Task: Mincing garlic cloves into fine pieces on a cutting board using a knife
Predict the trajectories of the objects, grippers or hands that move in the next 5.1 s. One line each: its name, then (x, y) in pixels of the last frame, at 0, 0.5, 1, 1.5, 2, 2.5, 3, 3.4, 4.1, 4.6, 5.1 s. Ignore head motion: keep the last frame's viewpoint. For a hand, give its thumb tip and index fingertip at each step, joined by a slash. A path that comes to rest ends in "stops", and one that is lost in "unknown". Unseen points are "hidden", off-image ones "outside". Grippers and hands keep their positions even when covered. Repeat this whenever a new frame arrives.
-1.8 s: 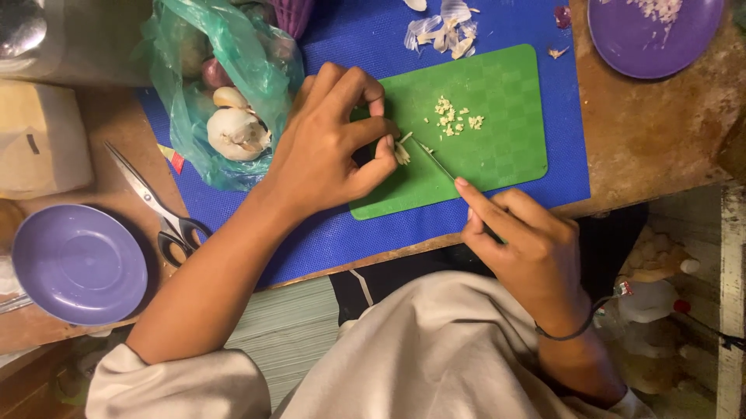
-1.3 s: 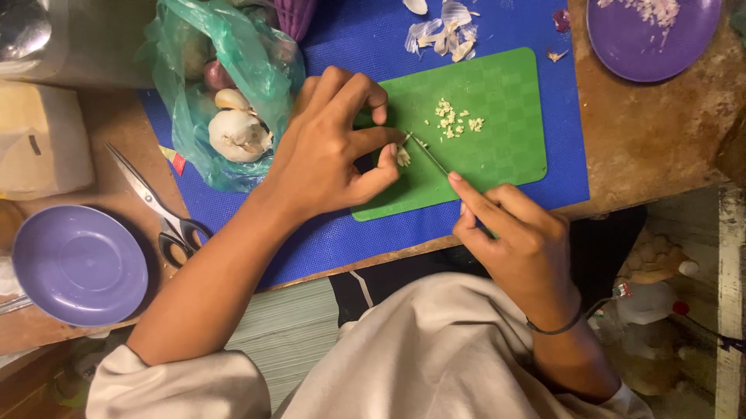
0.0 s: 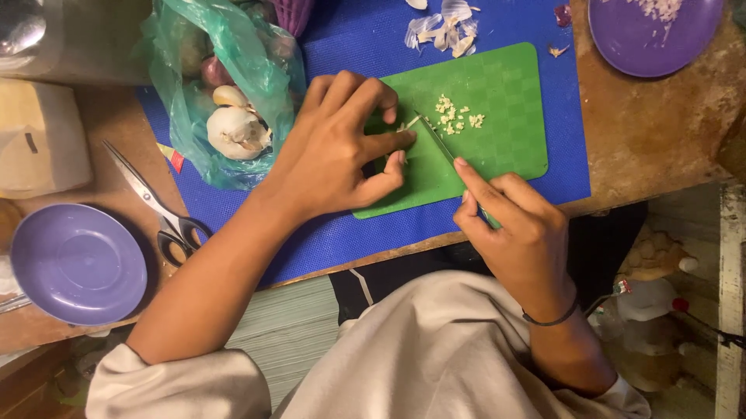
small green-handled knife: (457, 161) (460, 164) (455, 160) (449, 156) (456, 165) (447, 157) (458, 165) (447, 163) (458, 163) (438, 158) (450, 167)
right hand: (480, 187)/(457, 160) (483, 188)/(461, 164) (477, 186)/(455, 159) (472, 183)/(448, 156) (481, 191)/(456, 167) (471, 184)/(446, 157) (481, 190)/(460, 167) (471, 189)/(445, 164) (481, 189)/(457, 165) (465, 186)/(437, 158) (472, 192)/(450, 168)

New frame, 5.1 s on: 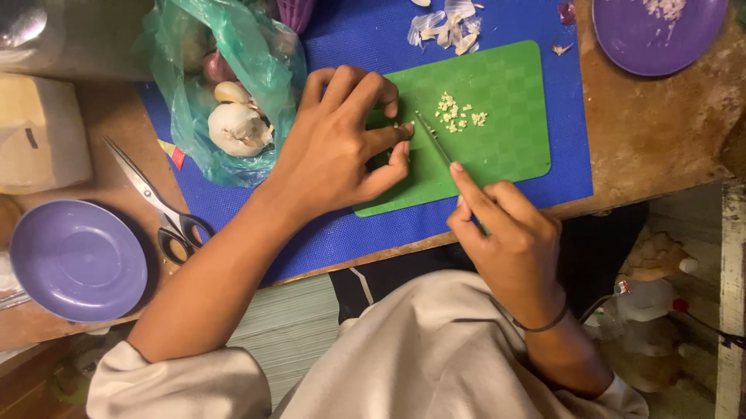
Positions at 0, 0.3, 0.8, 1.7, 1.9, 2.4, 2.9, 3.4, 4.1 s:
small green-handled knife: (452, 165) (446, 166) (454, 168) (452, 193) (455, 202) (459, 194) (461, 194) (466, 186) (464, 181)
short garlic sliver: hidden hidden hidden (402, 157) (405, 156) (416, 144) (418, 141) (426, 136) (424, 130)
left hand: (410, 142)/(403, 135) (410, 141)/(400, 137) (411, 144)/(398, 139) (380, 111)/(370, 120) (381, 110)/(371, 119) (382, 109)/(375, 118) (395, 121)/(391, 114) (407, 152)/(415, 139) (405, 152)/(413, 134)
right hand: (474, 190)/(453, 167) (472, 191)/(444, 167) (476, 195)/(454, 169) (478, 217)/(454, 194) (485, 222)/(456, 203) (486, 217)/(460, 194) (490, 217)/(462, 195) (488, 210)/(467, 186) (485, 206)/(465, 181)

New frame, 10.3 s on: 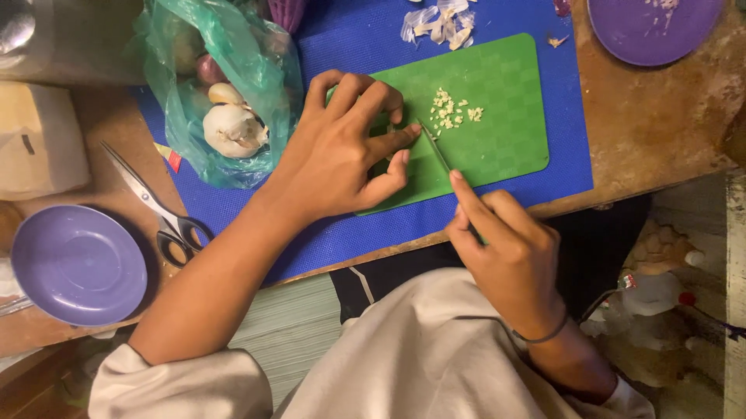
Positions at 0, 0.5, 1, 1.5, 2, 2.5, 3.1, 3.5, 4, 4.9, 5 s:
small green-handled knife: (452, 175) (449, 179) (433, 167) (450, 163) (451, 156) (452, 155) (458, 160) (445, 172) (448, 167) (459, 175) (464, 170)
wide garlic slice: hidden (391, 133) (391, 133) (405, 119) (404, 116) (408, 111) (410, 108) stops
left hand: (406, 148)/(414, 130) (372, 112)/(390, 105) (367, 104)/(354, 126) (399, 137)/(408, 128) (396, 136)/(376, 144) (395, 132)/(401, 120) (394, 134)/(388, 131) (390, 126)/(386, 127) (380, 113)/(366, 130) (405, 139)/(403, 132) (406, 138)/(401, 135)
right hand: (471, 202)/(451, 177) (469, 204)/(450, 179) (462, 191)/(432, 168) (473, 186)/(448, 162) (476, 182)/(452, 157) (476, 180)/(452, 155) (480, 185)/(458, 161) (470, 197)/(445, 171) (471, 190)/(448, 166) (480, 197)/(460, 173) (483, 194)/(464, 167)

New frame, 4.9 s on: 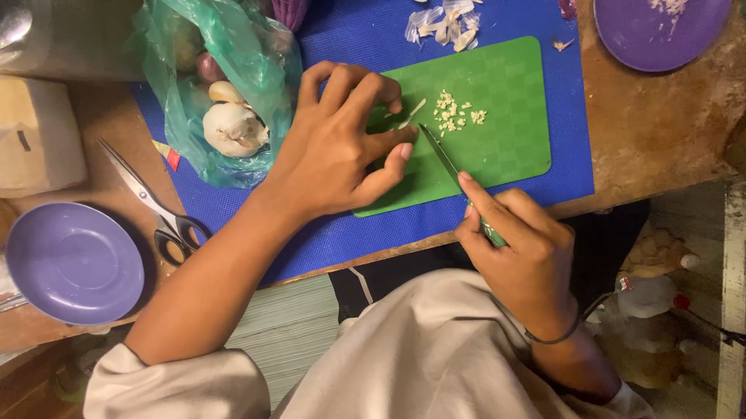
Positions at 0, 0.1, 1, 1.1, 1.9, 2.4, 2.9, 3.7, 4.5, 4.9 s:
small green-handled knife: (462, 178) (467, 174) (468, 142) (466, 140) (461, 148) (454, 153) (449, 150) (458, 160) stops
left hand: (408, 142)/(406, 135) (410, 141)/(404, 138) (406, 132)/(410, 103) (410, 136)/(412, 97) (411, 139)/(413, 114) (412, 146)/(409, 121) stops
right hand: (482, 201)/(463, 176) (485, 197)/(467, 171) (488, 169)/(467, 138) (487, 167)/(466, 137) (480, 174)/(461, 142) (474, 179)/(453, 152) (474, 177)/(446, 150) (479, 188)/(458, 159) stops

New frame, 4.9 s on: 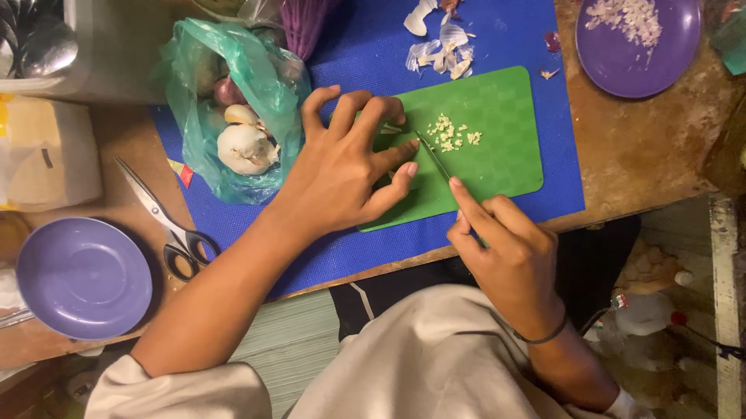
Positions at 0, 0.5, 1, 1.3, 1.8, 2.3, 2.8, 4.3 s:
left hand: (415, 165)/(410, 147) (415, 164)/(409, 148) (415, 164)/(410, 148) (414, 162)/(406, 150) (414, 163)/(410, 149) (414, 162)/(406, 152) (414, 165)/(402, 155) (390, 139)/(396, 129)

